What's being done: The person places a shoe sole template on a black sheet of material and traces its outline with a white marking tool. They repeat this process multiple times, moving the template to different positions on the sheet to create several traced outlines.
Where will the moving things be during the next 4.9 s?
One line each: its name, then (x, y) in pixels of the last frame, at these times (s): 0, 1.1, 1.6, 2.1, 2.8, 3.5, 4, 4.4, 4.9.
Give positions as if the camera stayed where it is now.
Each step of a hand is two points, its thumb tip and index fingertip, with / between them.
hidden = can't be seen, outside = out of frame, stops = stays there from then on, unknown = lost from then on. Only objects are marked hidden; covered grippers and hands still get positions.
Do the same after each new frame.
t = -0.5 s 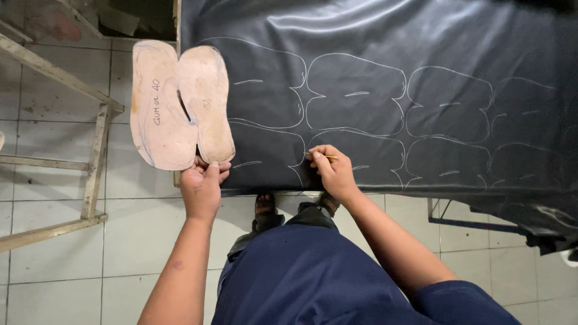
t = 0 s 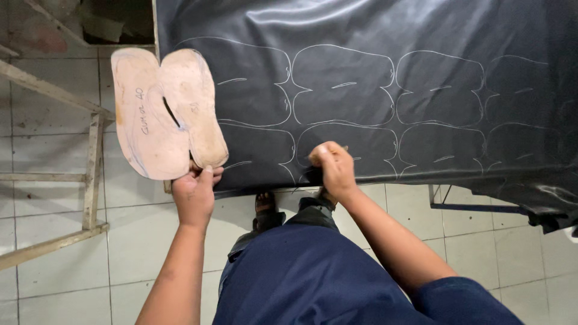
tan cardboard shoe template: (169, 113) (217, 37) (215, 41) (213, 41) (210, 40) (213, 43) (225, 67) stops
thin gold marking pen: (331, 153) hidden (336, 130) (321, 137) (422, 163) (469, 154) (483, 156) (475, 172) (434, 151)
black leather sheet: (375, 90) (397, 64) (392, 74) (392, 83) (392, 83) (403, 86) (409, 98) (426, 90) (421, 80)
left hand: (209, 167)/(213, 162) (290, 83)/(267, 72) (297, 89)/(268, 67) (295, 84)/(269, 66) (293, 85)/(267, 67) (293, 83)/(272, 61) (404, 153)/(408, 131) (410, 145)/(415, 115) (408, 152)/(411, 106)
right hand: (321, 148)/(313, 154) (394, 71)/(406, 53) (333, 123)/(322, 126) (313, 134)/(309, 132) (417, 155)/(410, 153) (460, 154)/(468, 140) (467, 156)/(489, 140) (469, 167)/(465, 159) (428, 150)/(425, 145)

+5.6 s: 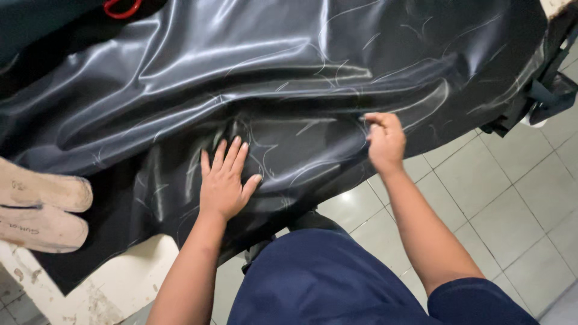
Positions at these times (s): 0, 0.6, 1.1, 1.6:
thin gold marking pen: (372, 126) (376, 86) (385, 118) (387, 120)
black leather sheet: (235, 108) (245, 106) (247, 96) (247, 96)
left hand: (260, 176)/(243, 144) (348, 143)/(343, 117) (348, 134)/(340, 102) (347, 133)/(340, 102)
right hand: (374, 126)/(366, 118) (367, 97)/(366, 84) (380, 118)/(372, 118) (385, 115)/(379, 120)

